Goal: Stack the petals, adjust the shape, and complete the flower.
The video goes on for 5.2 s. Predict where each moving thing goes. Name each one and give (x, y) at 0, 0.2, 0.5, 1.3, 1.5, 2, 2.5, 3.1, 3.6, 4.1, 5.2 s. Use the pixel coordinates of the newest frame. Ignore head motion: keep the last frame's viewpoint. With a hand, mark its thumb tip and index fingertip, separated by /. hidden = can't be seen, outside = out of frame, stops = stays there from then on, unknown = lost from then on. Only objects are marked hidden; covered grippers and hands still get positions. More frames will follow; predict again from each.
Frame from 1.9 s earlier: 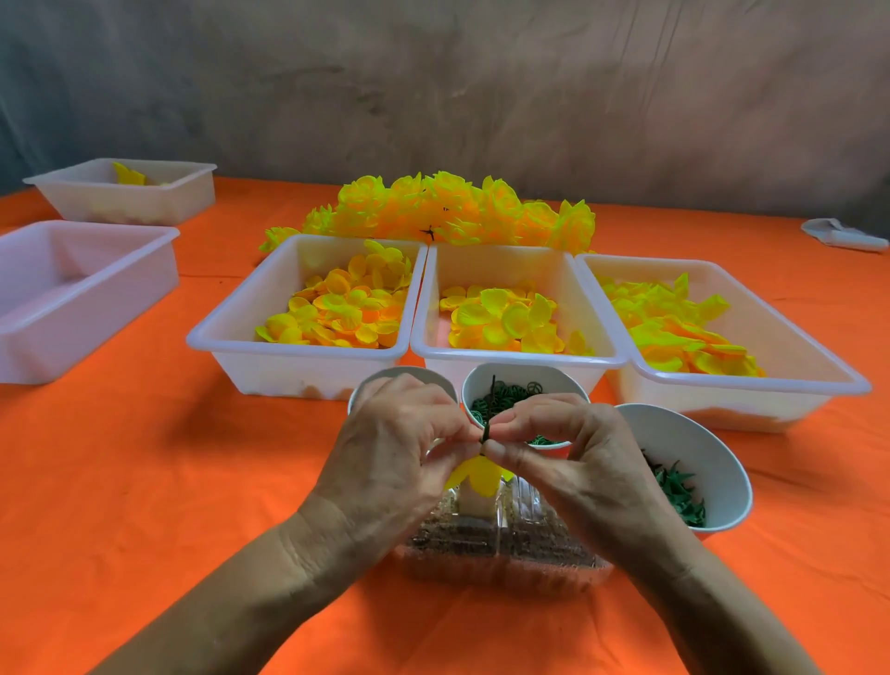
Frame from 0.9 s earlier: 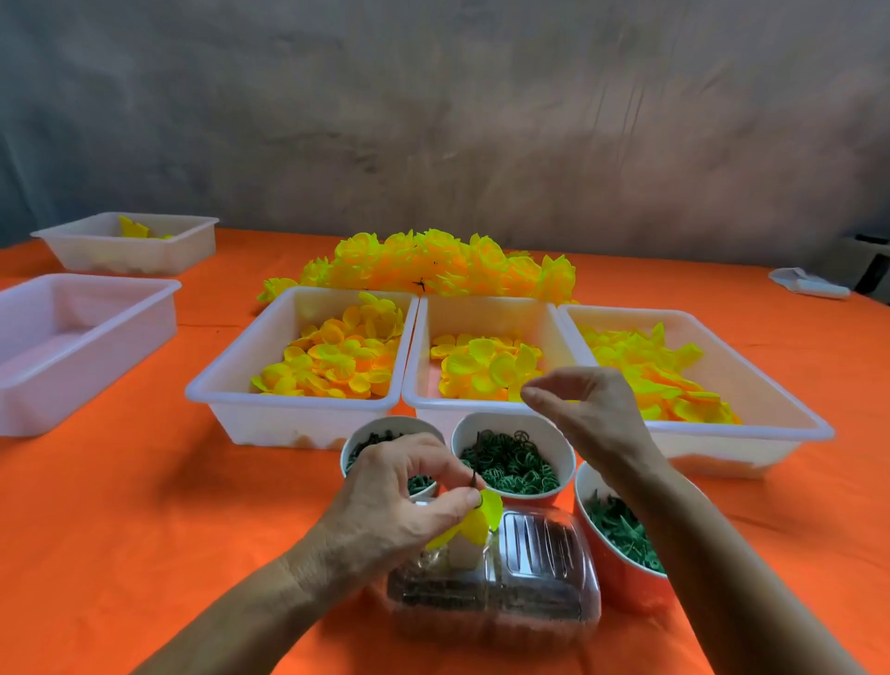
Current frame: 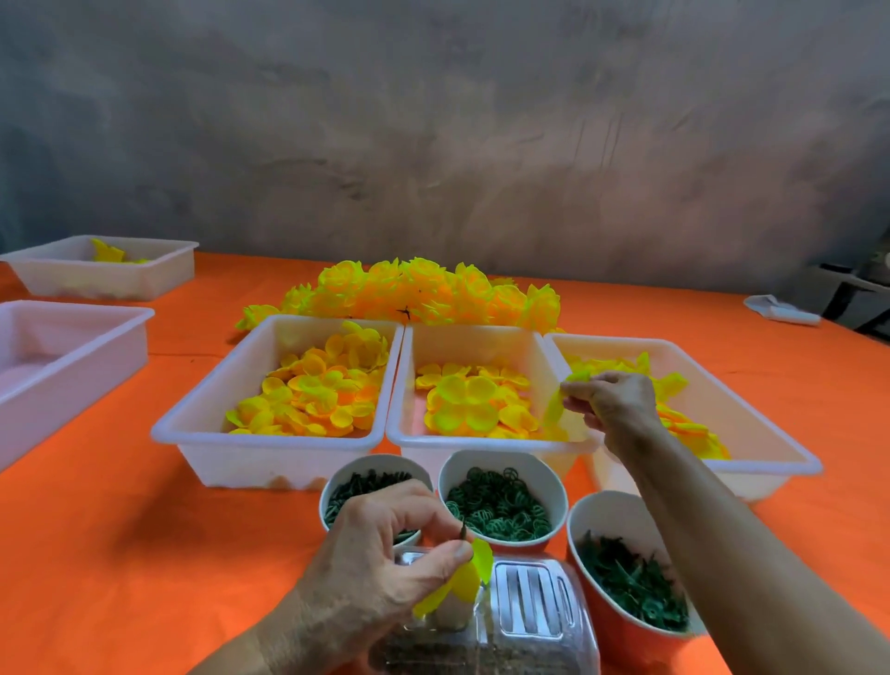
yellow rounded four-lobed petal: (559, 409) (552, 382) (505, 396) (473, 446) (471, 451) (464, 478) (466, 494) (463, 497) (461, 507) (466, 533) (462, 563)
right hand: (559, 386)/(582, 383) (545, 370)/(559, 363) (534, 399)/(518, 374) (506, 447)/(472, 413) (478, 466)/(455, 417) (468, 483)/(455, 447) (475, 506)/(449, 462) (471, 508)/(445, 466) (466, 500)/(457, 478) (463, 529)/(457, 500) (465, 556)/(451, 515)

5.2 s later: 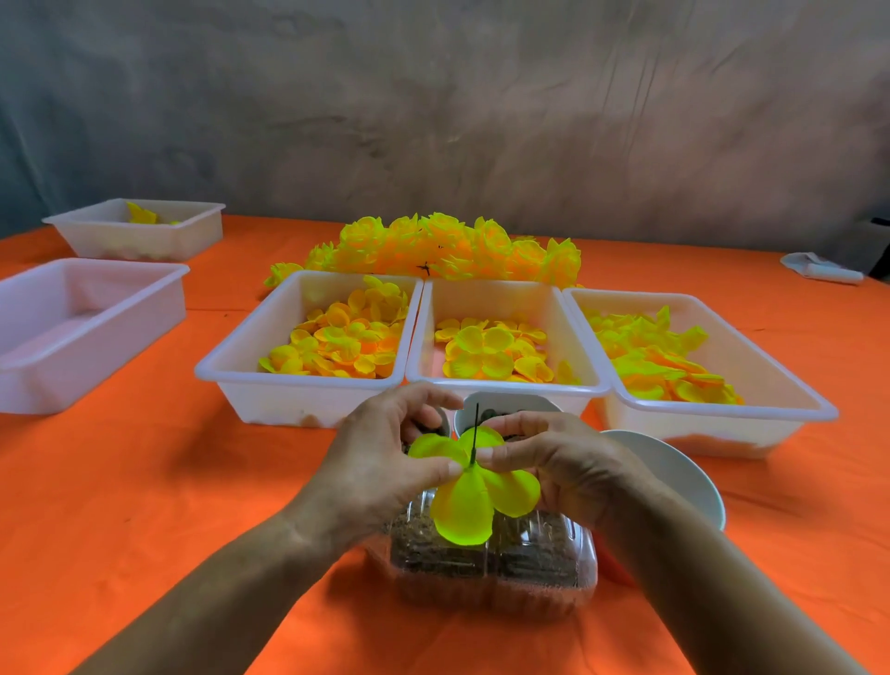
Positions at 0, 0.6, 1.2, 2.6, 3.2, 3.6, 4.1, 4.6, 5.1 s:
yellow rounded four-lobed petal: (473, 480) (472, 478) (471, 474) (473, 489) (473, 492) (473, 496) (470, 502) (453, 515) (453, 515)
yellow rounded four-lobed petal: (481, 351) (481, 351) (482, 352) (478, 400) (464, 415) (453, 425) (460, 437) (475, 432) (489, 443)
left hand: (461, 472)/(469, 417) (487, 470)/(469, 471) (487, 466)/(466, 468) (491, 465)/(472, 465) (493, 467)/(471, 465) (492, 463)/(482, 441) (471, 466)/(468, 439) (452, 417)/(451, 398) (456, 426)/(447, 425)
right hand: (475, 472)/(464, 443) (489, 411)/(488, 401) (507, 366)/(517, 361) (485, 409)/(469, 406) (475, 417)/(466, 408) (484, 405)/(476, 401) (487, 417)/(475, 415) (487, 423)/(478, 402) (526, 396)/(526, 377)

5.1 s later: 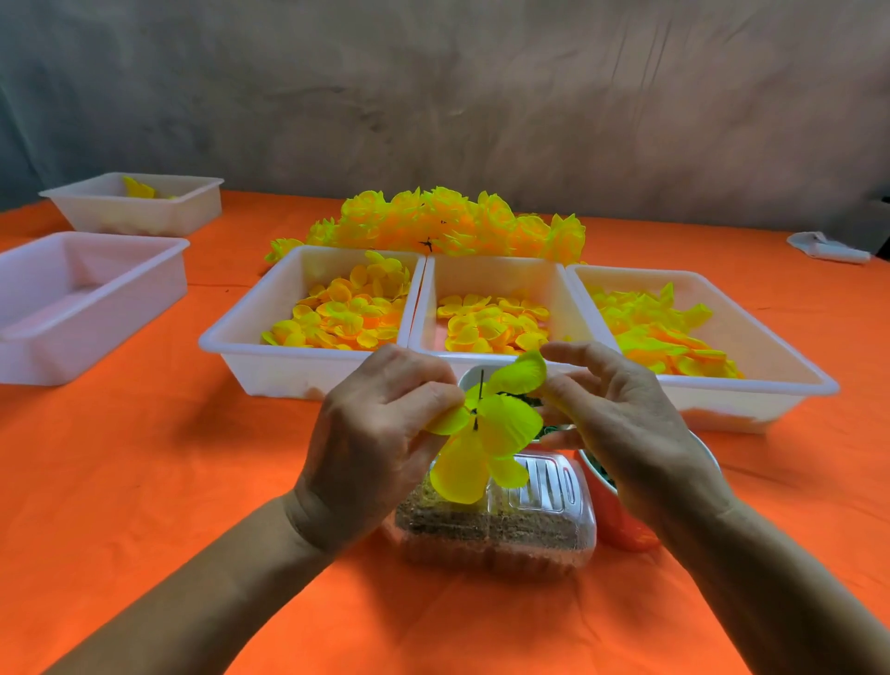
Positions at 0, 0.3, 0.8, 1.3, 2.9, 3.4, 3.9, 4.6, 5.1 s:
yellow rounded four-lobed petal: (492, 408) (490, 422) (484, 422) (485, 427) (489, 449) stops
left hand: (460, 393)/(451, 392) (454, 401)/(447, 401) (446, 410)/(449, 407) (452, 412)/(454, 413) (497, 428)/(482, 424) unknown
right hand: (530, 364)/(529, 346) (531, 345)/(511, 364) (484, 429)/(498, 379) (480, 423)/(489, 385) (476, 433)/(503, 390) unknown

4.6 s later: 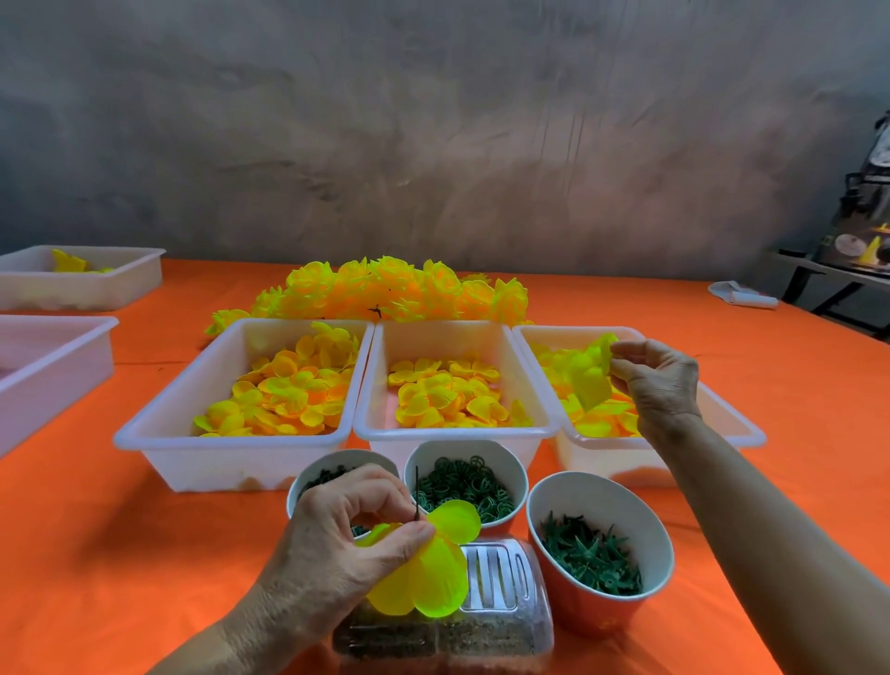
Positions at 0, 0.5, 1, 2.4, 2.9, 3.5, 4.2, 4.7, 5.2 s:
yellow rounded four-lobed petal: (431, 554) (432, 557) (432, 561) (393, 600) stops
yellow pointed four-lobed petal: (594, 373) (581, 378) (573, 366) (416, 439) (422, 457) (418, 472) (414, 477) (418, 482) (421, 505)
right hand: (602, 363)/(603, 350) (574, 356)/(588, 361) (555, 360)/(564, 350) (423, 457)/(403, 423) (424, 474)/(412, 430) (417, 481)/(409, 453) (408, 478)/(403, 456) (414, 485)/(411, 460) (418, 492)/(409, 457)

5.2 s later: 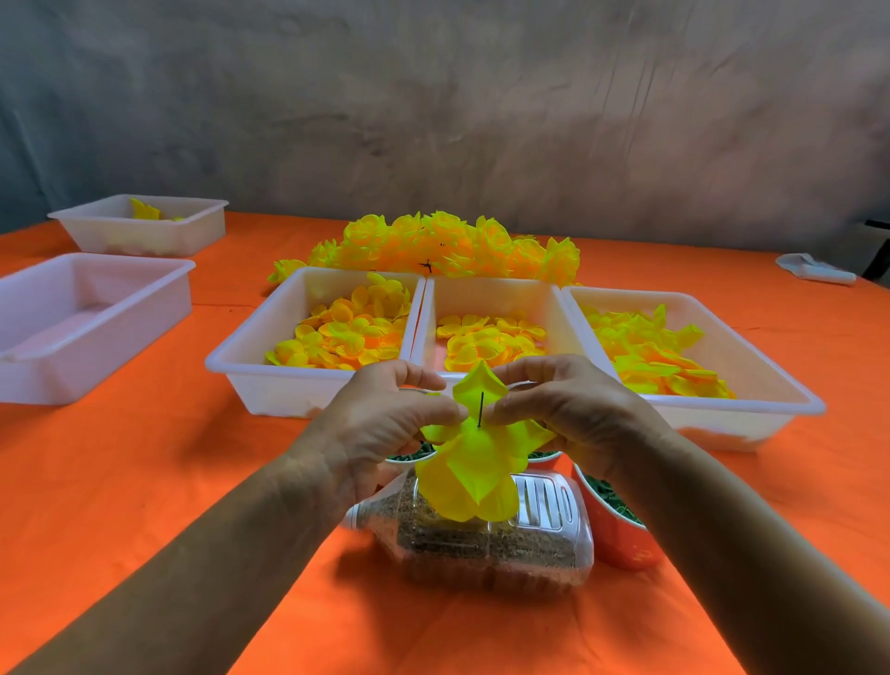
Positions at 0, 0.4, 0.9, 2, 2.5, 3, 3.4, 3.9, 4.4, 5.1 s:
yellow pointed four-lobed petal: (480, 431) (478, 442) (478, 445) (479, 467) (484, 472) (482, 471) (484, 471) (484, 472) (481, 474) (480, 481)
yellow pointed four-lobed petal: hidden hidden hidden hidden hidden hidden (653, 335) (614, 326) (560, 353) (487, 400)
left hand: (467, 413)/(452, 385) (462, 434)/(448, 396) (464, 441)/(456, 398) (484, 450)/(498, 433) (489, 452)/(482, 444) (489, 450)/(481, 445) (491, 451)/(480, 448) (488, 455)/(479, 452) (489, 453)/(475, 446) (503, 453)/(494, 433)
right hand: (478, 420)/(471, 389) (477, 436)/(477, 406) (472, 441)/(476, 405) (472, 451)/(476, 409) (633, 358)/(619, 340) (648, 366)/(634, 360) (646, 345)/(659, 337) (618, 343)/(614, 314) (564, 364)/(559, 353) (485, 403)/(488, 386)

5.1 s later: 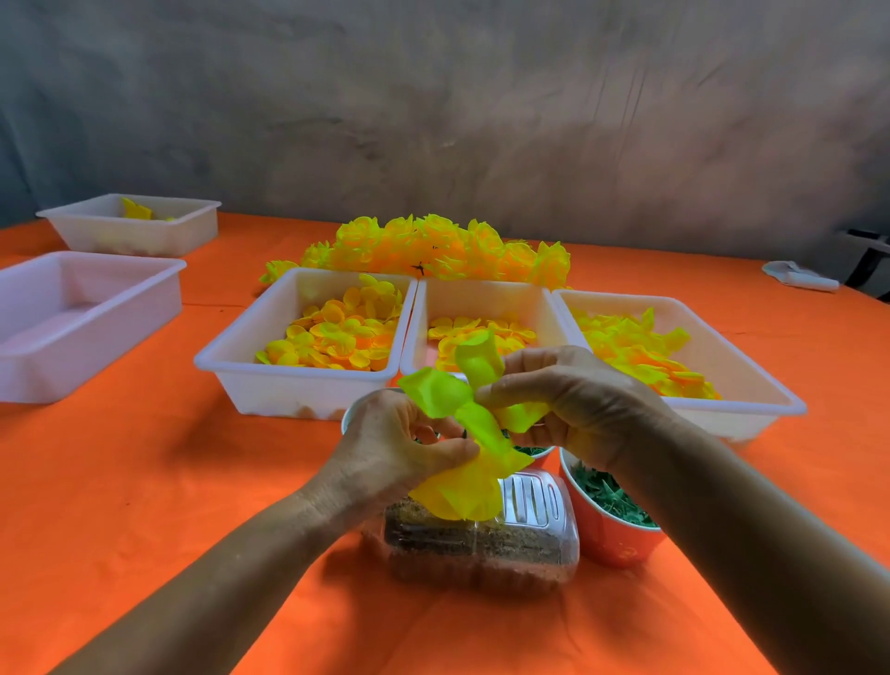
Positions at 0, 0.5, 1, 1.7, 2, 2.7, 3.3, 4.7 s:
yellow pointed four-lobed petal: (474, 397) (468, 381) (470, 382) (473, 383) (473, 392) (472, 389) (471, 396) (464, 431)
left hand: (489, 449)/(481, 430) (469, 445)/(471, 422) (470, 385)/(462, 384) (464, 383)/(464, 387) (478, 400)/(471, 395) (468, 397)/(467, 395) (471, 405)/(469, 397) (452, 414)/(454, 399)
right hand: (472, 400)/(475, 383) (461, 386)/(470, 367) (461, 383)/(466, 360) (475, 386)/(464, 364) (471, 397)/(462, 371) (467, 399)/(461, 366) (466, 401)/(460, 370) (465, 425)/(467, 393)

